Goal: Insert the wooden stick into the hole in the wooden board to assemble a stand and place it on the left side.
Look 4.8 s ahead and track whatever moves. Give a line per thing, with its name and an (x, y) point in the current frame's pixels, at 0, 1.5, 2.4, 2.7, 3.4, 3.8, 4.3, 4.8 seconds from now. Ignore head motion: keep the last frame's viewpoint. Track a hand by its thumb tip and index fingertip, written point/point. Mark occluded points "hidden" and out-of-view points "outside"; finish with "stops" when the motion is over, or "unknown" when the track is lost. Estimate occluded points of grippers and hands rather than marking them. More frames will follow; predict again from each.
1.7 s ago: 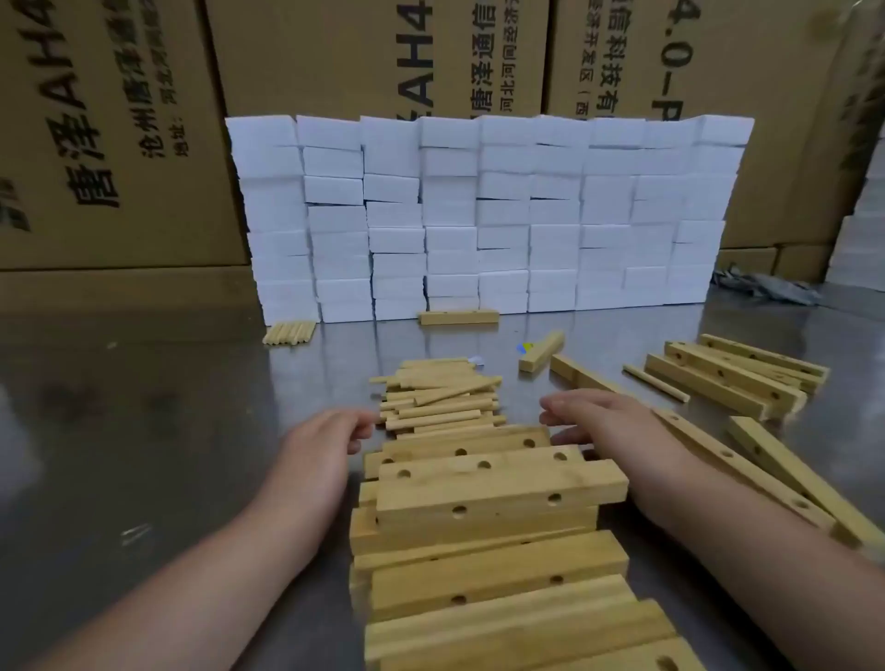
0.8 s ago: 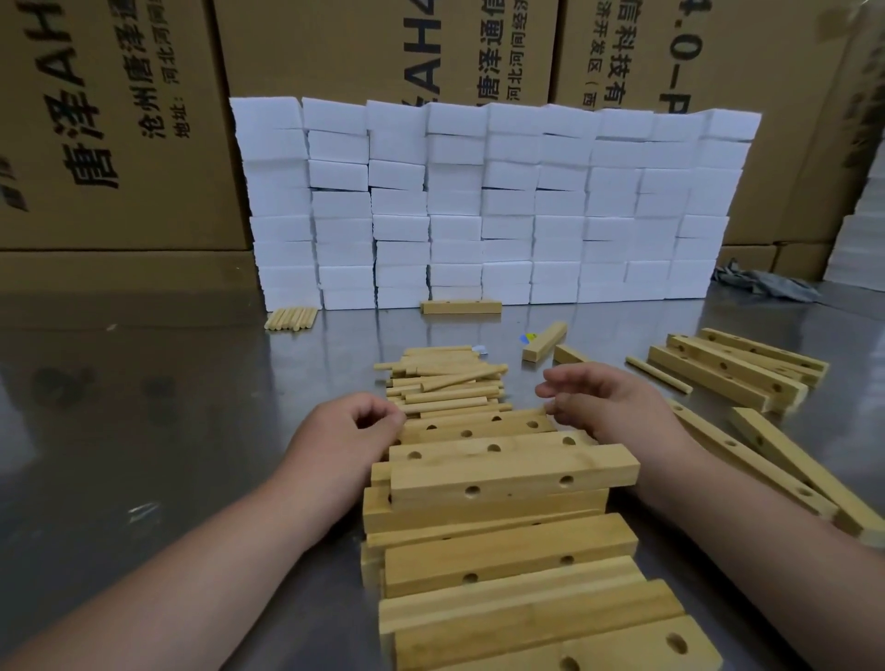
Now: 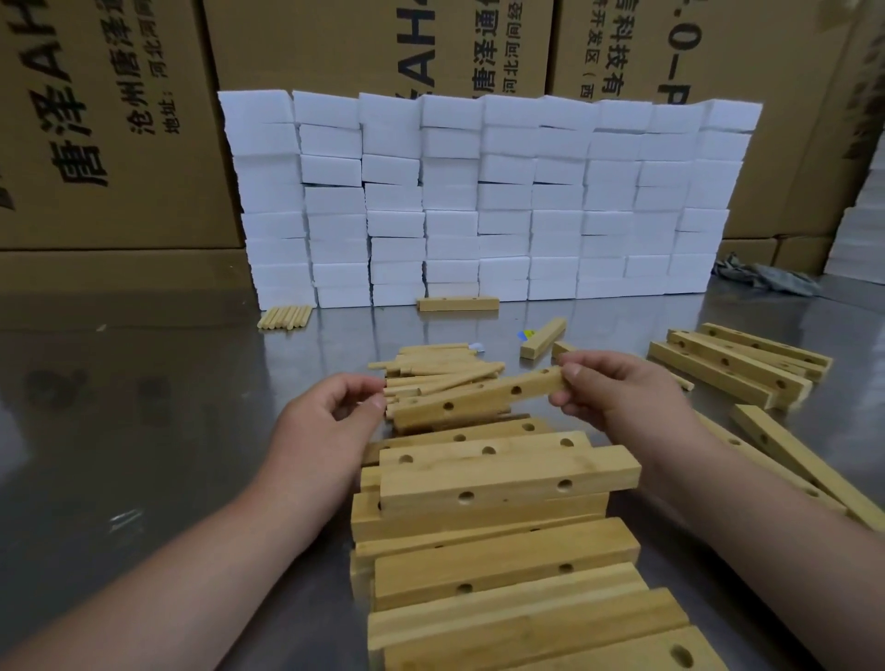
wooden board with holes: (477, 398) (500, 351) (628, 379) (622, 373) (571, 352) (569, 357) (565, 359) (566, 341)
round wooden stick: (462, 378) (462, 378) (462, 378) (473, 382) (444, 334) (450, 334) (445, 327) (453, 324)
left hand: (382, 391)/(394, 386) (422, 384)/(415, 354) (424, 371)/(424, 371) (463, 384)/(458, 376) (419, 341)/(438, 346) (428, 344)/(449, 348) (420, 339)/(442, 320) (434, 341)/(465, 335)
right hand: (561, 369)/(549, 362) (563, 338)/(548, 304) (650, 320)/(607, 337) (622, 334)/(597, 336) (573, 332)/(538, 294) (567, 339)/(527, 306) (571, 340)/(529, 299) (575, 333)/(534, 278)

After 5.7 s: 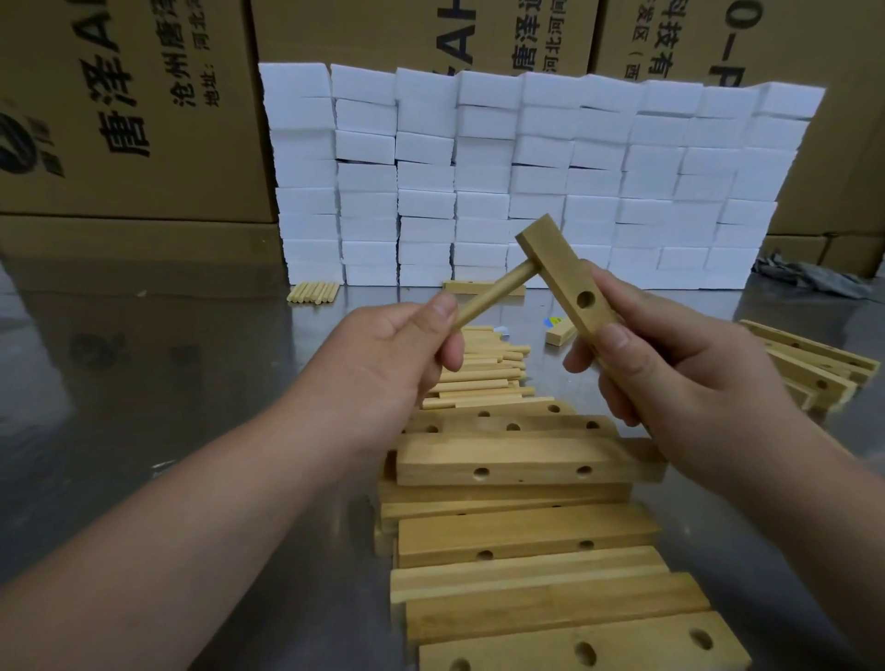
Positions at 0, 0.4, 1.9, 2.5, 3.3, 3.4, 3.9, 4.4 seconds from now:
wooden board with holes: (588, 311) (684, 296) (631, 266) (607, 280) (602, 287) (602, 288) (589, 282) (593, 293)
round wooden stick: (487, 296) (596, 216) (535, 183) (505, 205) (496, 210) (495, 213) (465, 220) (476, 228)
round wooden stick: hidden hidden (509, 314) (526, 308) (519, 306) (520, 306) (514, 323) (508, 328)
left hand: (453, 284)/(467, 367) (406, 353)/(441, 354) (450, 306)/(445, 313) (463, 303)/(461, 310) (463, 301)/(460, 307) (476, 311)/(482, 283) (487, 309)/(511, 356) (392, 217)/(423, 215)
right hand: (600, 329)/(568, 254) (681, 292)/(667, 256) (643, 288)/(641, 216) (614, 307)/(613, 226) (611, 322)/(599, 222) (609, 322)/(599, 228) (593, 337)/(579, 232) (592, 319)/(605, 230)

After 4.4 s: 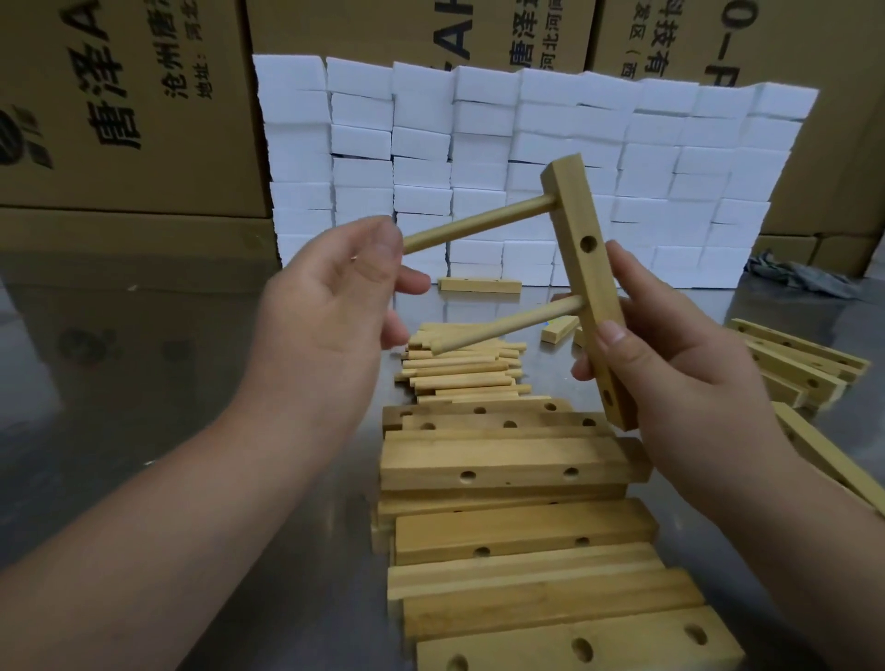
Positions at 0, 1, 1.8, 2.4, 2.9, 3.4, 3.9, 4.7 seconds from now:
wooden board with holes: (592, 291) (608, 289) (624, 280) (631, 293) (625, 297) (619, 303) (616, 307) (632, 303)
round wooden stick: (476, 224) (505, 195) (544, 167) (580, 180) (567, 190) (558, 196) (554, 201) (580, 197)
round wooden stick: (506, 325) (514, 300) (527, 276) (552, 265) (543, 273) (537, 280) (534, 284) (557, 270)
round wooden stick: hidden hidden hidden hidden hidden (459, 376) (457, 371) (529, 353)
left hand: (392, 211)/(422, 211) (485, 317)/(490, 293) (393, 252)/(439, 274) (410, 347)/(446, 380) (410, 350)/(433, 376) (406, 342)/(431, 371) (403, 339)/(435, 373) (452, 324)/(469, 328)
right hand: (590, 317)/(604, 228) (616, 322)/(658, 215) (618, 308)/(638, 229) (622, 305)/(619, 262) (611, 307)/(613, 261) (607, 311)/(617, 268) (605, 312)/(612, 268) (627, 306)/(609, 272)

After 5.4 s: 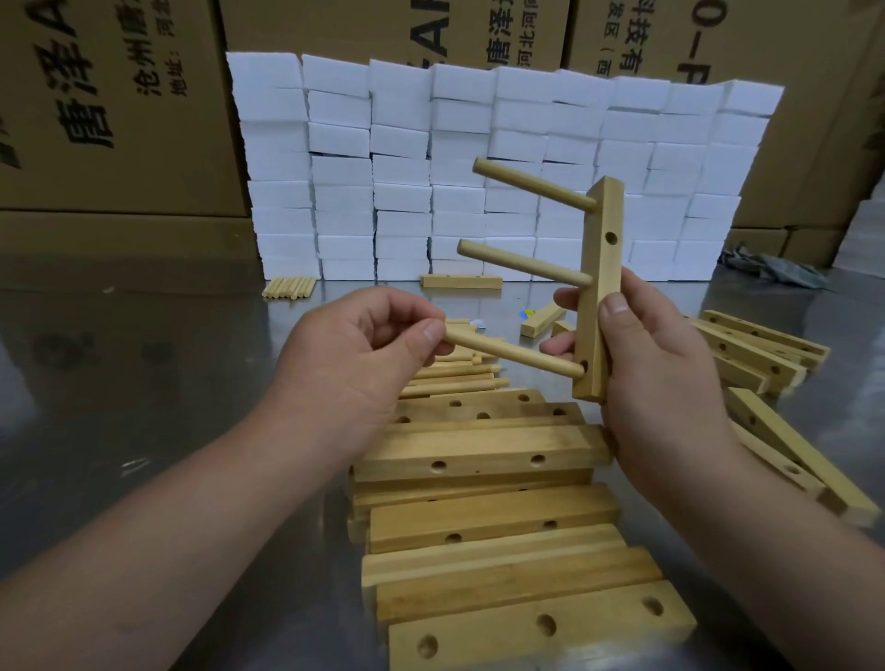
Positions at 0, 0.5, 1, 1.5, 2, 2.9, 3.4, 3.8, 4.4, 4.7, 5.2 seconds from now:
wooden board with holes: (600, 289) (614, 282) (614, 280) (602, 272) (604, 269) (597, 275) (571, 314) (515, 359) (322, 278) (296, 343) (289, 355)
round wooden stick: (534, 185) (550, 174) (547, 169) (526, 155) (519, 157) (514, 164) (487, 196) (409, 242) (238, 228) (250, 290) (228, 311)
round wooden stick: (524, 263) (539, 255) (536, 254) (522, 255) (516, 259) (503, 266) (521, 257) (532, 287) (313, 215) (307, 294) (288, 306)
round wooden stick: (512, 353) (525, 350) (516, 359) (519, 362) (519, 369) (507, 376) (563, 333) (674, 335) (374, 201) (350, 298) (338, 302)
left hand: (442, 319)/(456, 319) (461, 332)/(483, 317) (484, 357)/(510, 341) (500, 358)/(525, 343) (505, 364)/(519, 361) (491, 326)/(477, 388) (394, 290)/(419, 277) (434, 334)/(434, 261) (275, 290)/(280, 290) (254, 334)/(251, 349) (229, 356)/(211, 370)
right hand: (607, 291)/(574, 264) (623, 286)/(588, 257) (622, 283)/(587, 251) (613, 284)/(571, 255) (613, 284)/(576, 249) (593, 295)/(564, 247) (564, 300)/(526, 292) (535, 364)/(465, 380) (612, 287)/(546, 313) (607, 302)/(558, 324) (607, 314)/(570, 328)

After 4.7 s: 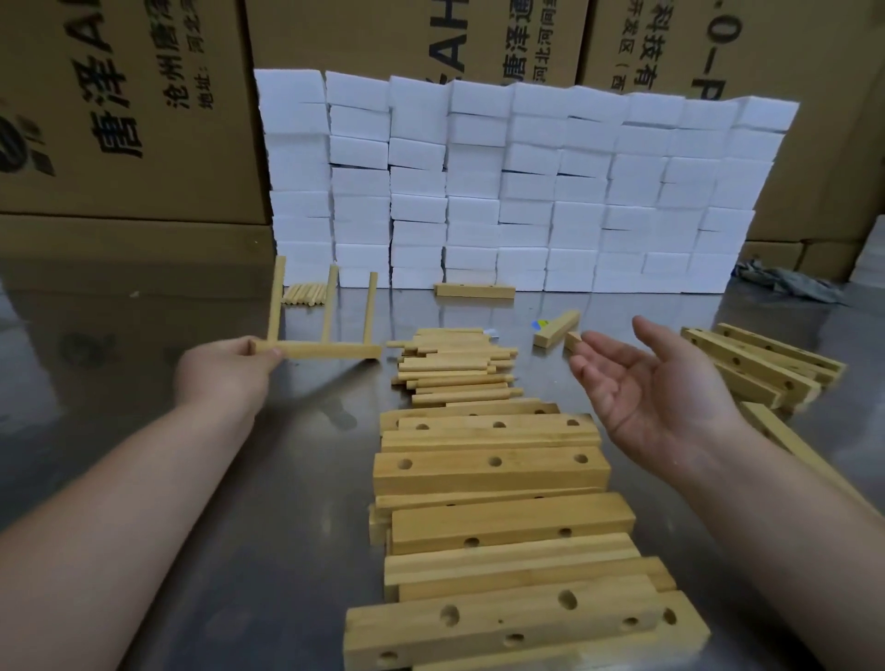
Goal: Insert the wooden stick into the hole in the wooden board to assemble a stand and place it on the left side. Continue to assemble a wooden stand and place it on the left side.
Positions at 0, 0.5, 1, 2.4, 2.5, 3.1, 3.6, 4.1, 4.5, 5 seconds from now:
wooden board with holes: (318, 350) (309, 360) (298, 355) (317, 375) (319, 379) (304, 357) (316, 340) (315, 339) (294, 341) (294, 341)
round wooden stick: (277, 299) (253, 317) hidden (248, 320) (242, 325) (247, 314) (262, 300) stops
round wooden stick: (329, 303) (309, 313) (289, 335) (307, 322) (306, 329) (301, 312) (310, 299) stops
round wooden stick: (369, 307) (357, 310) (331, 330) (359, 327) (364, 332) (351, 310) (355, 300) stops
left hand: (277, 341)/(275, 355) (252, 360)/(234, 374) (275, 366)/(241, 331) (311, 372)/(307, 371) (312, 371)/(306, 379) (342, 365)/(305, 350) (344, 351)/(309, 337) (329, 329)/(325, 326) (377, 334)/(391, 335) (406, 359)/(408, 344)
right hand: (622, 316)/(573, 336) (621, 328)/(585, 341) (619, 329)/(587, 340) (611, 326)/(583, 339) (611, 326)/(582, 338) (611, 325)/(585, 335) (603, 332)/(579, 337) (580, 350)/(570, 355) (565, 362)/(552, 371) (552, 366)/(540, 376)

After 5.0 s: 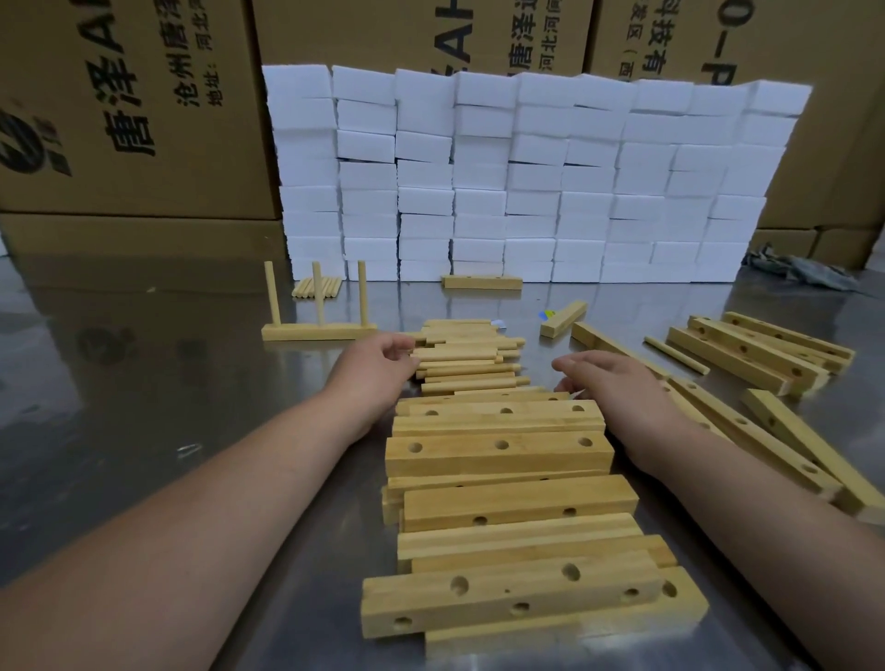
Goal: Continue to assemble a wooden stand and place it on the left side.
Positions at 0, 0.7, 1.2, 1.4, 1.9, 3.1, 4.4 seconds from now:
round wooden stick: (456, 356) (443, 355) (434, 349) (434, 347) (434, 351) (481, 262) (466, 282)
wooden board with holes: (498, 425) (498, 425) (498, 425) (498, 425) (480, 423) (599, 320) (572, 335)
left hand: (415, 350)/(417, 334) (397, 331)/(409, 331) (383, 327)/(401, 336) (384, 327)/(401, 334) (387, 327)/(405, 335) (425, 277)/(422, 284) (451, 281)/(461, 255)
right hand: (558, 355)/(546, 364) (586, 343)/(571, 350) (605, 351)/(605, 346) (557, 309)/(547, 307) (497, 461)/(467, 396) (596, 304)/(563, 273) (562, 331)/(538, 274)

